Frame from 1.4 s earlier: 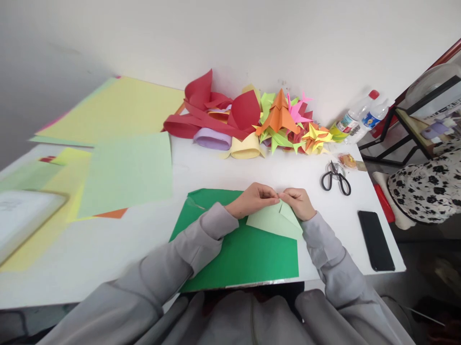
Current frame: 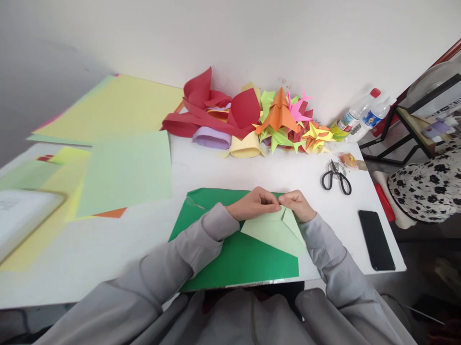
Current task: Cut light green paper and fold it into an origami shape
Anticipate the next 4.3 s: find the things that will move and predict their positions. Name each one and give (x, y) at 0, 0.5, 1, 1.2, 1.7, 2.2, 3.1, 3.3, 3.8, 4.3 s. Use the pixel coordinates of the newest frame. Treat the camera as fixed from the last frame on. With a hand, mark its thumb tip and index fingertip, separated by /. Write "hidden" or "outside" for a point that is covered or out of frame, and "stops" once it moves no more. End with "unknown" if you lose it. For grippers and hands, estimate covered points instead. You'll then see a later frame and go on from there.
folded light green paper: (276, 229) (276, 233) (277, 231) (277, 232) (278, 228) (281, 221) (278, 220) (278, 218) (277, 214) (278, 212)
left hand: (283, 209)/(276, 214) (285, 214)/(266, 217) (285, 214)/(268, 217) (285, 214)/(266, 215) (284, 214)/(266, 215) (283, 205)/(281, 207) (282, 200)/(274, 207) (281, 199)/(277, 204) (279, 196)/(275, 199) (278, 191)/(274, 193)
right hand: (279, 198)/(284, 211) (275, 206)/(285, 216) (278, 203)/(281, 213) (276, 205)/(287, 214) (279, 201)/(290, 211) (278, 199)/(289, 206) (275, 198)/(285, 206) (277, 195)/(286, 203) (276, 196)/(281, 200) (280, 191)/(285, 197)

